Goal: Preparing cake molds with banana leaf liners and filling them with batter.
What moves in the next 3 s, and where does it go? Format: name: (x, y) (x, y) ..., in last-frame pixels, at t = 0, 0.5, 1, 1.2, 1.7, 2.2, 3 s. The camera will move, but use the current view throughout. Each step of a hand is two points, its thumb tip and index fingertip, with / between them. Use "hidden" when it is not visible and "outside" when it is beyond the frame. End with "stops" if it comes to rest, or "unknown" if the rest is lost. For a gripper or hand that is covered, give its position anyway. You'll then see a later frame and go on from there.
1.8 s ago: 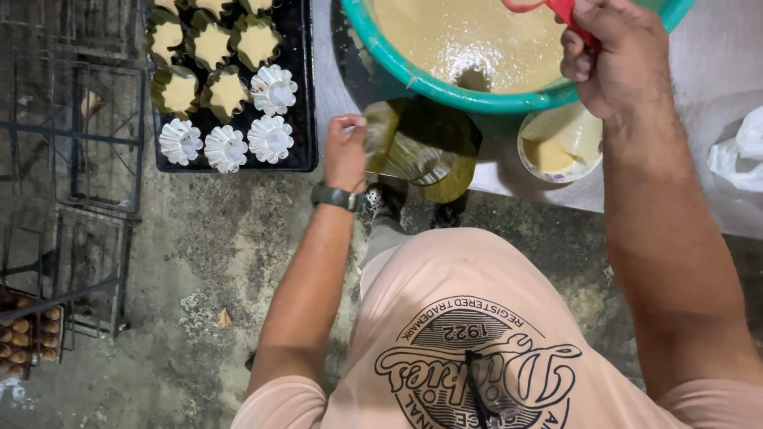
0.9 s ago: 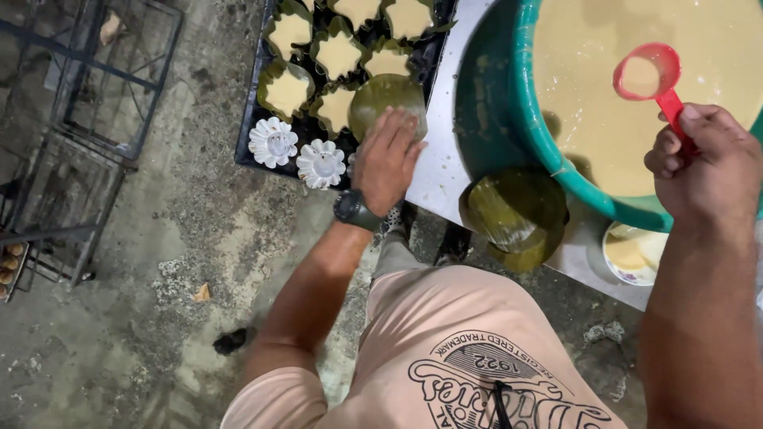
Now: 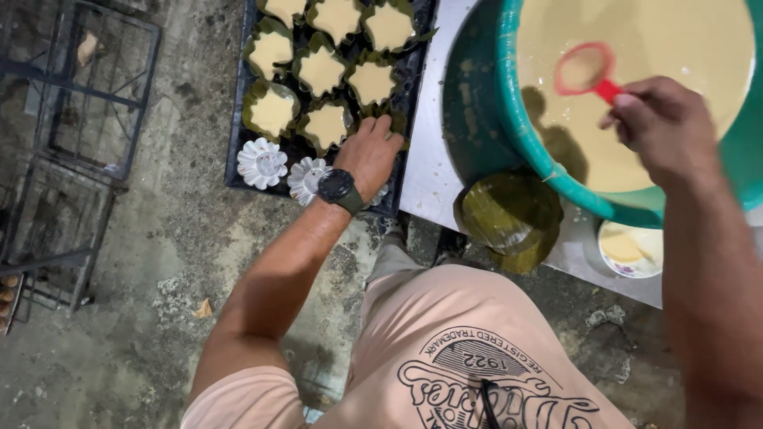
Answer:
red plastic measuring scoop: (590, 73) (525, 88) (557, 82) (484, 94) (406, 121) (417, 95) (405, 92)
left hand: (385, 152)/(395, 140) (377, 157)/(392, 144) (403, 159)/(387, 156) (411, 164)/(395, 129) (420, 173)/(359, 100) (417, 220)/(366, 153) (417, 213)/(407, 194)
right hand: (623, 97)/(616, 100) (561, 103)/(548, 92) (595, 101)/(583, 109) (526, 110)/(517, 114) (455, 152)/(443, 135) (477, 127)/(466, 113) (439, 108)/(439, 106)

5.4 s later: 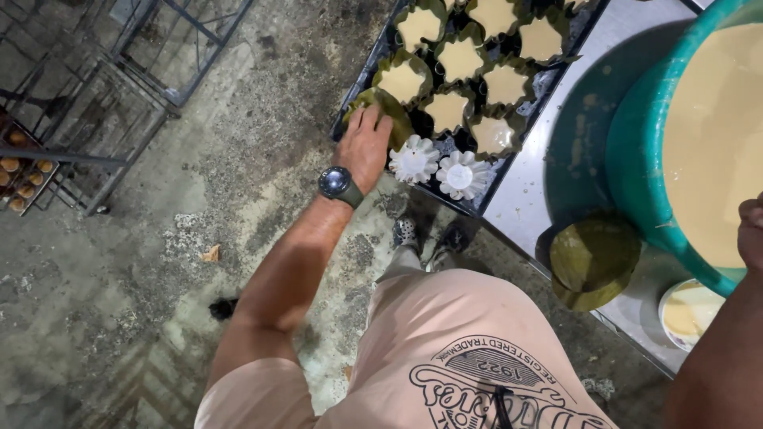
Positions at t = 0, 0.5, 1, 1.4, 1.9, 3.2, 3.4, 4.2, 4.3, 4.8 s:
red plastic measuring scoop: hidden (735, 129) (642, 137) (645, 166) (639, 140) (422, 101) (425, 87) (397, 70) (390, 73) (400, 35)
round banana leaf liner: (379, 116) (375, 120) (407, 132) (409, 127) (410, 131) (385, 103) stops
left hand: (380, 138)/(387, 120) (378, 144)/(385, 136) (360, 145)/(381, 133) (365, 140)/(370, 136) (361, 144)/(368, 140) (434, 151)/(378, 82) (427, 158)/(367, 91) (360, 272)/(318, 272) (359, 270)/(317, 270) (399, 221)/(385, 223)

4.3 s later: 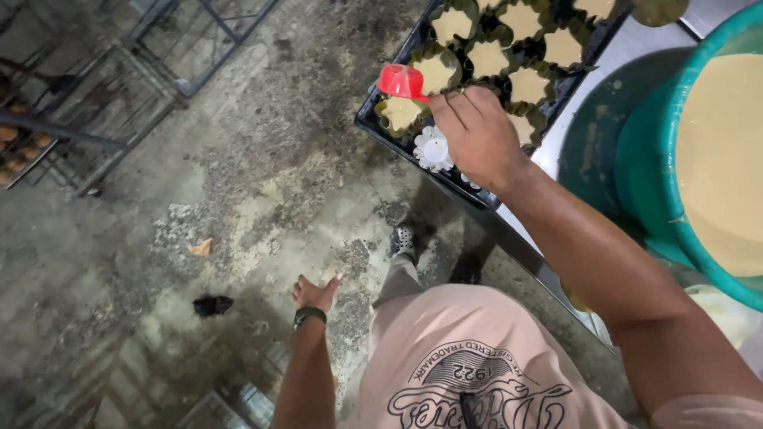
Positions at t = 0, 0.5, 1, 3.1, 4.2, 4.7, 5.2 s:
red plastic measuring scoop: (403, 82) (407, 50) hidden (735, 150) (616, 151) (622, 169) (517, 133)
round banana leaf liner: hidden hidden (544, 214) (419, 143) (433, 149) stops
left hand: (341, 278)/(297, 276) (392, 227)/(378, 228) (511, 249)/(522, 216) (404, 165)/(415, 148) (399, 168)/(410, 161) (392, 165)/(398, 159) (432, 178)/(418, 117)
right hand: (445, 124)/(434, 96) (439, 67)/(438, 81) (759, 180)/(751, 203) (754, 225)/(754, 234) (645, 178)/(639, 166) (652, 190)/(643, 194) (554, 154)/(549, 155)

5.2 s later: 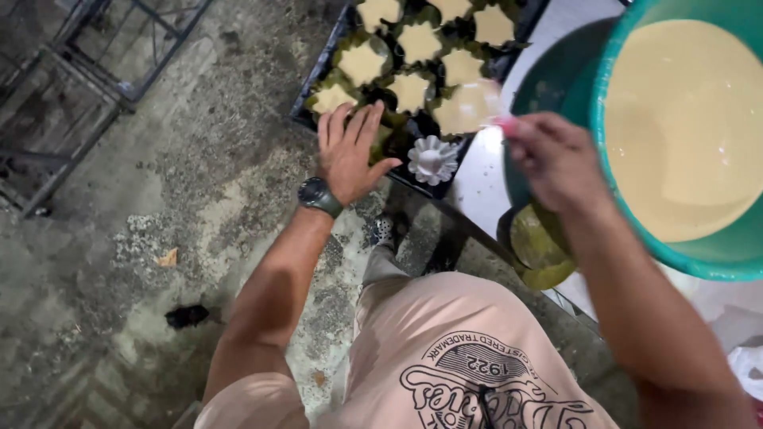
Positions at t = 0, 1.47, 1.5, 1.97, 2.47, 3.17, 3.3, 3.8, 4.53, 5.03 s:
red plastic measuring scoop: (479, 107) (402, 81) (401, 78) (421, 46) hidden hidden hidden hidden hidden hidden
round banana leaf liner: (381, 136) (392, 103) stops
left hand: (399, 163)/(376, 101) (356, 204)/(278, 168) (354, 205)/(276, 171) (409, 204)/(396, 186) (485, 224)/(493, 191) (483, 225)/(491, 197) (482, 230)/(486, 199) (490, 220)/(500, 210) (483, 240)/(501, 229) (485, 244)/(499, 215)
right hand: (519, 126)/(515, 128) (445, 119)/(437, 102) (443, 116)/(436, 101) (458, 73)/(454, 85) (741, 169)/(735, 197) (728, 163)/(728, 187) (730, 165)/(731, 187) (722, 169)/(719, 191) (717, 166)/(712, 187) unknown

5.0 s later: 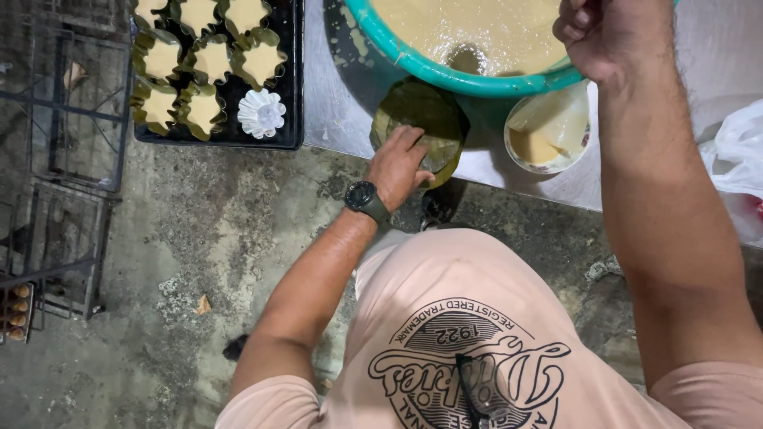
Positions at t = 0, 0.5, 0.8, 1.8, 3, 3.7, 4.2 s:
round banana leaf liner: (418, 136) (418, 135) (419, 135) (403, 113) (325, 127) (328, 130) (330, 135)
left hand: (429, 179)/(426, 145) (427, 175)/(423, 146) (426, 178)/(422, 150) (377, 119)/(373, 104) (320, 143)/(316, 125) (325, 158)/(331, 139) (322, 156)/(327, 143)

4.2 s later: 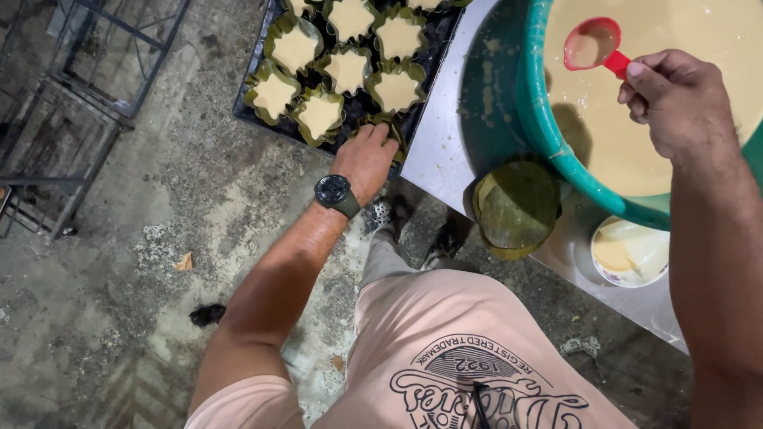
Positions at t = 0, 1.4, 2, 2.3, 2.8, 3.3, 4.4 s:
red plastic measuring scoop: (596, 46) (578, 87) (412, 124) (393, 141) (413, 139) (430, 144) (655, 269)
round banana leaf liner: (384, 136) (388, 146) (390, 145) (404, 158) stops
left hand: (381, 157)/(388, 146) (379, 161)/(385, 154) (409, 171)/(367, 108) (419, 184)/(363, 109) (417, 182)/(386, 115) (425, 188)/(388, 122) (359, 163)/(359, 141)
right hand: (635, 64)/(627, 74) (618, 106)/(608, 110) (458, 138)/(454, 135) (452, 172)/(430, 152) (481, 176)/(461, 153) (490, 175)/(474, 158) (671, 277)/(692, 273)

